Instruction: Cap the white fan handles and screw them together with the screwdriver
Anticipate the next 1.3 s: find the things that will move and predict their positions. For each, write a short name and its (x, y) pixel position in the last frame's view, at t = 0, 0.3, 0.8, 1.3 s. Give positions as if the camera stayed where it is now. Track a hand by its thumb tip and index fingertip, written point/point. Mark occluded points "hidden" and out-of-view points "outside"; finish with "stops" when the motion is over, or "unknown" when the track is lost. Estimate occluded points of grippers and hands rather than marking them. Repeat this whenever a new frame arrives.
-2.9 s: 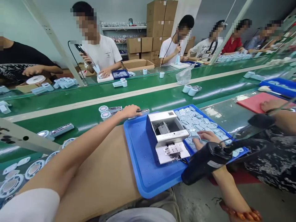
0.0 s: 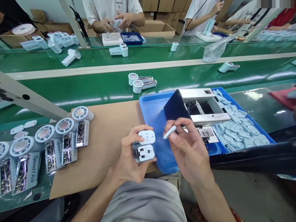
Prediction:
pair of white handheld fans: (144, 148) (147, 151) (151, 151) (156, 149)
white oval handle cap: (147, 137) (147, 140) (153, 141) (155, 139)
white oval handle cap: (170, 132) (175, 136) (157, 158) (159, 154)
left hand: (156, 156)/(145, 142) (162, 160)/(147, 143) (161, 178)/(150, 145) (168, 165)/(153, 145)
right hand: (168, 131)/(175, 126) (166, 135)/(178, 127) (147, 156)/(153, 157) (262, 168)/outside

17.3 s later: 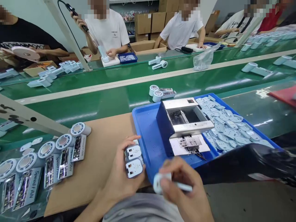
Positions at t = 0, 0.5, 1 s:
pair of white handheld fans: (133, 160) (137, 154) (133, 158)
white oval handle cap: (162, 183) (135, 143) (133, 148)
white oval handle cap: (184, 187) (148, 140) (148, 144)
left hand: (143, 164)/(136, 145) (143, 161)/(130, 138) (142, 165)/(129, 151)
right hand: (159, 177)/(158, 174) (123, 146)/(134, 141) (140, 147)/(146, 138)

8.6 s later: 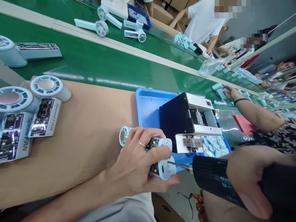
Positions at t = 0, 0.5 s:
pair of white handheld fans: (146, 151) (146, 158)
white oval handle cap: (166, 147) (163, 155)
white oval handle cap: (167, 168) (164, 181)
left hand: (181, 175)/(167, 155) (179, 189)/(164, 167)

